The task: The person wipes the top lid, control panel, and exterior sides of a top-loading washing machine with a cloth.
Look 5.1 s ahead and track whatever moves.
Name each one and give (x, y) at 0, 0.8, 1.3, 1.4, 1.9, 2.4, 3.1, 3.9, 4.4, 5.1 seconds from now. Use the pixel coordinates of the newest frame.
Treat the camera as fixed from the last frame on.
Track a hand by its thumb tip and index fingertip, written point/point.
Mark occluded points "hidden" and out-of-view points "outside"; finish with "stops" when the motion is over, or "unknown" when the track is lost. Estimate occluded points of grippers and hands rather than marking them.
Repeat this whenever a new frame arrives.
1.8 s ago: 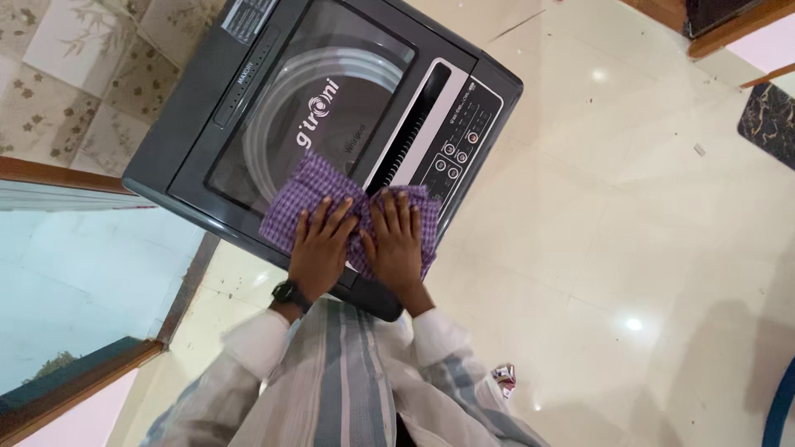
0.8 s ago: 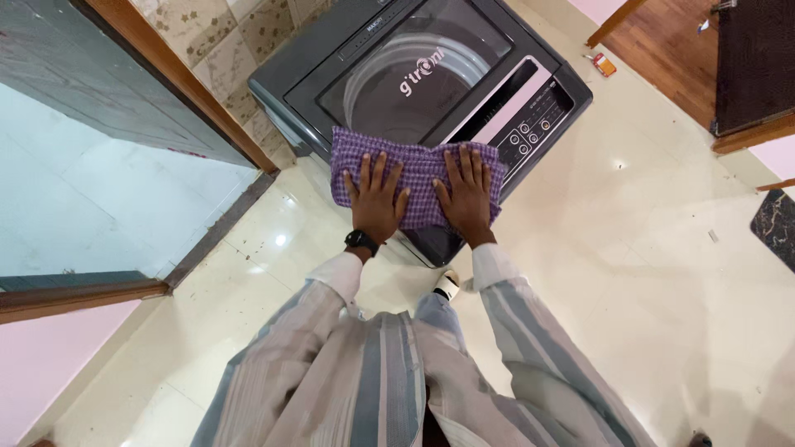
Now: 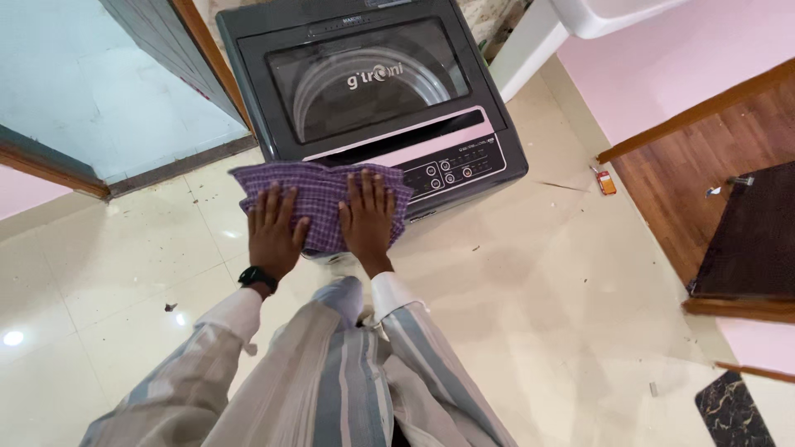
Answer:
purple checked cloth: (323, 205) (413, 183) (477, 150) (475, 145) (434, 20) (469, 103) (423, 100) (353, 152) (404, 160) (380, 191)
left hand: (306, 222)/(292, 191) (404, 204)/(400, 174) (491, 171)/(486, 142) (498, 160)/(493, 130) (458, 26)/outside (496, 100)/(479, 75) (425, 120)/(406, 92) (357, 174)/(328, 149) (403, 181)/(377, 166) (363, 196)/(332, 178)
right hand: (342, 204)/(352, 177) (434, 180)/(449, 151) (512, 159)/(535, 134) (511, 148)/(525, 126) (456, 5)/outside (493, 98)/(492, 79) (437, 107)/(440, 73) (380, 166)/(377, 132) (422, 168)/(427, 137) (413, 194)/(414, 159)

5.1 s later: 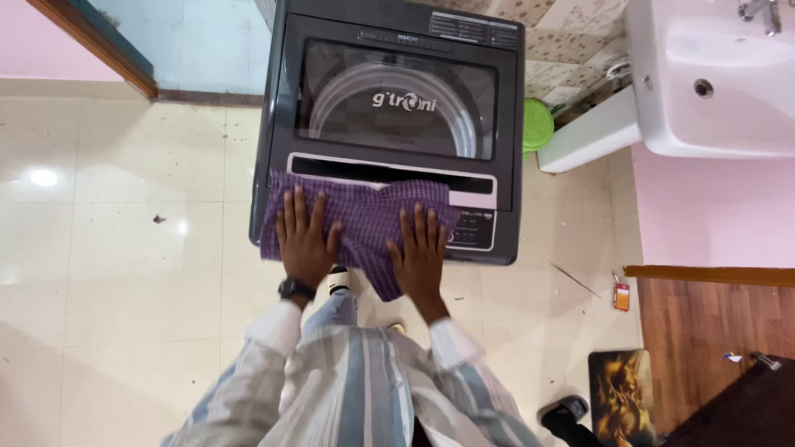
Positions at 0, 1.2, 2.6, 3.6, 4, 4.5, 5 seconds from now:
purple checked cloth: (358, 226) (370, 189) (353, 199) (473, 233) (479, 224) (483, 240) (477, 174)
left hand: (338, 224)/(319, 196) (295, 213)/(275, 209) (330, 193)/(319, 159) (461, 240)/(450, 209) (468, 223)/(454, 194) (481, 247)/(465, 217) (478, 181)/(473, 147)
right hand: (389, 242)/(404, 212) (436, 205)/(432, 195) (370, 198)/(384, 167) (496, 236)/(513, 207) (502, 223)/(517, 193) (507, 247)/(518, 216) (501, 188)/(520, 161)

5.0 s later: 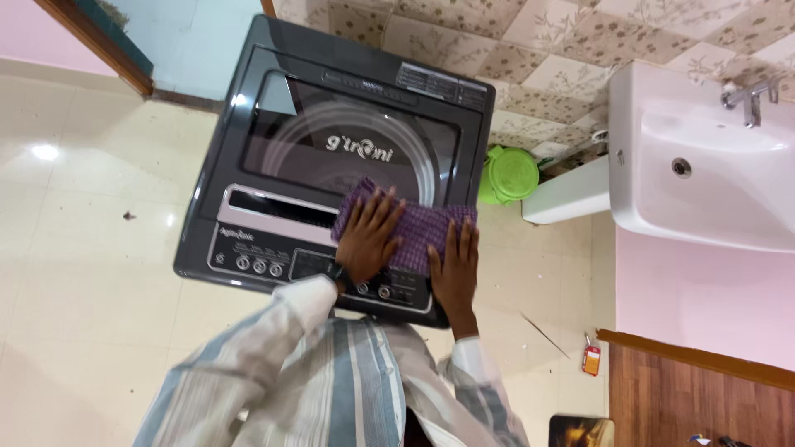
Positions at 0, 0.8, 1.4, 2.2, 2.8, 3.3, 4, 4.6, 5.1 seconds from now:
purple checked cloth: (405, 230) (370, 176) (341, 163) (285, 79) (276, 173) (413, 203) (346, 187) (313, 232) (245, 237)
left hand: (402, 238)/(401, 202) (292, 178)/(309, 169) (326, 164)/(314, 130) (238, 86)/(222, 81) (260, 170)/(218, 147) (409, 210)/(399, 176) (320, 189)/(311, 153) (272, 236)/(267, 213) (227, 221)/(214, 197)
right hand: (431, 248)/(454, 223) (424, 223)/(420, 210) (347, 174)/(369, 146) (256, 81)/(265, 47) (288, 183)/(289, 148) (429, 224)/(452, 193) (345, 198)/(363, 168) (334, 250)/(355, 230) (258, 245)/(253, 214)

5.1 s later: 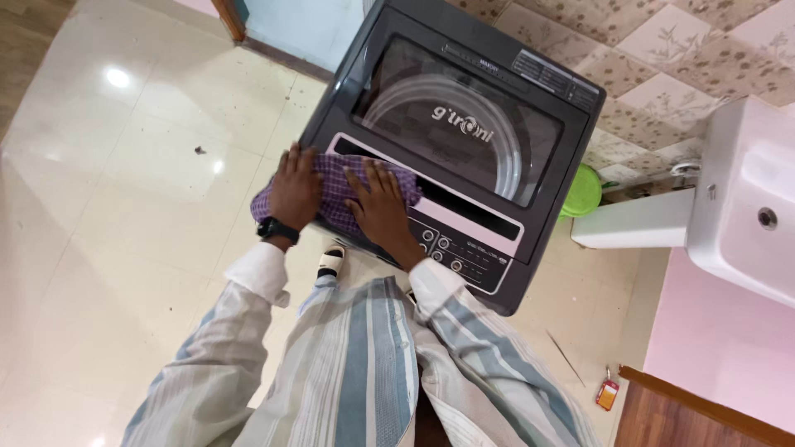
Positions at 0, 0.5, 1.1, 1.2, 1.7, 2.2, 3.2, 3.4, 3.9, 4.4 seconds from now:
purple checked cloth: (335, 192) (453, 254) (445, 241) (442, 245) (335, 170) (372, 150) (396, 116) (382, 120) (360, 152) (356, 102)
left hand: (321, 174)/(313, 148) (434, 258)/(428, 221) (429, 241)/(425, 205) (431, 257)/(434, 220) (301, 159)/(284, 118) (360, 144)/(359, 114) (399, 109)/(399, 81) (360, 121)/(352, 94) (346, 143)/(335, 117) (334, 93)/(316, 57)
right hand: (347, 202)/(347, 171) (472, 295)/(488, 263) (453, 274)/(471, 244) (455, 279)/(476, 252) (341, 202)/(356, 172) (392, 151)/(417, 139) (403, 111)/(417, 96) (399, 142)/(420, 126) (372, 165)/(390, 156) (371, 120)/(392, 108)

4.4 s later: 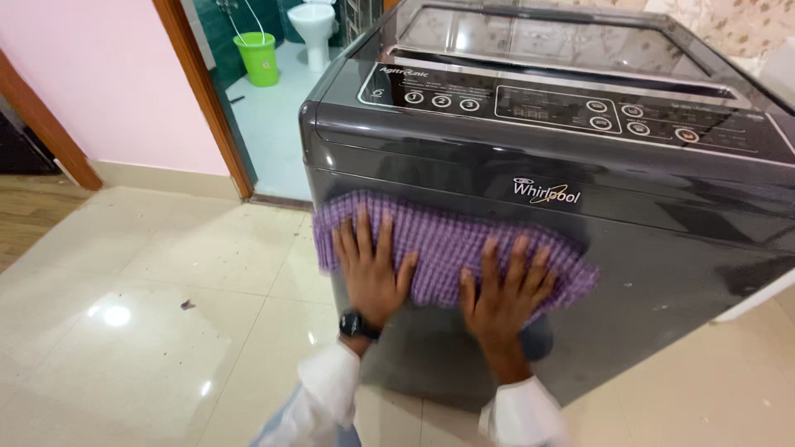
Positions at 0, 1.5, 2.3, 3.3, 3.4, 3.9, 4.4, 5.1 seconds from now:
purple checked cloth: (445, 255) (450, 174) (679, 183) (653, 350) (613, 392) (724, 231) (519, 286) (490, 307)
left hand: (414, 253)/(386, 216) (405, 173)/(358, 127) (652, 188)/(622, 138) (663, 390)/(658, 362) (609, 414)/(606, 394) (718, 252)/(707, 184) (481, 294)/(455, 253) (459, 310)/(426, 281)
right hand: (468, 274)/(493, 246) (487, 214)/(507, 166) (776, 201)/outside (762, 386)/(781, 359) (707, 415)/(718, 392) outside (570, 290)/(624, 258) (517, 317)/(533, 288)

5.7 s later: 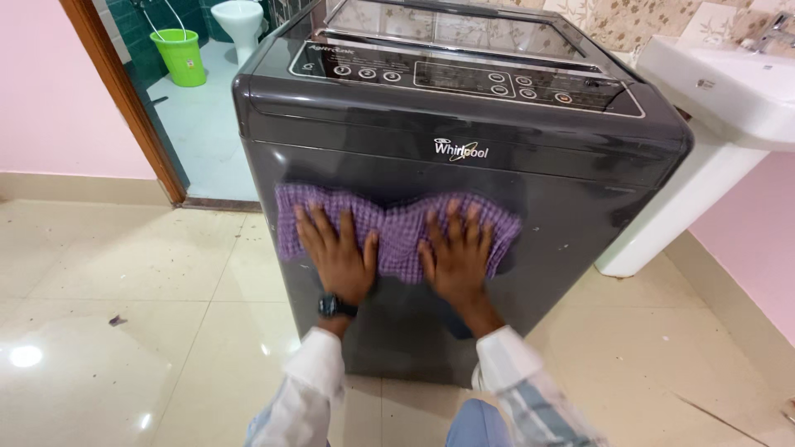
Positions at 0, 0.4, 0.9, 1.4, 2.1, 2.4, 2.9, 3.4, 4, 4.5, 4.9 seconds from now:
purple checked cloth: (397, 232) (402, 87) (383, 205) (406, 250) (476, 267) (505, 232) (483, 268) (516, 151) (423, 133) (350, 259) (324, 171)
left hand: (373, 231)/(343, 205) (365, 76)/(331, 21) (351, 211)/(311, 185) (383, 246)/(356, 232) (447, 273)/(438, 241) (471, 240)/(463, 203) (466, 271)/(460, 237) (470, 169)/(453, 119) (380, 134)/(339, 84) (334, 251)/(299, 225) (286, 147)/(277, 115)
right hand: (419, 239)/(429, 207) (446, 101)/(468, 53) (411, 219)/(418, 184) (427, 268)/(443, 252) (499, 279)/(536, 259) (536, 239)/(579, 213) (516, 276)/(557, 259) (555, 147)/(599, 111) (466, 152)/(492, 110) (373, 273)/(377, 250) (287, 192)/(312, 149)

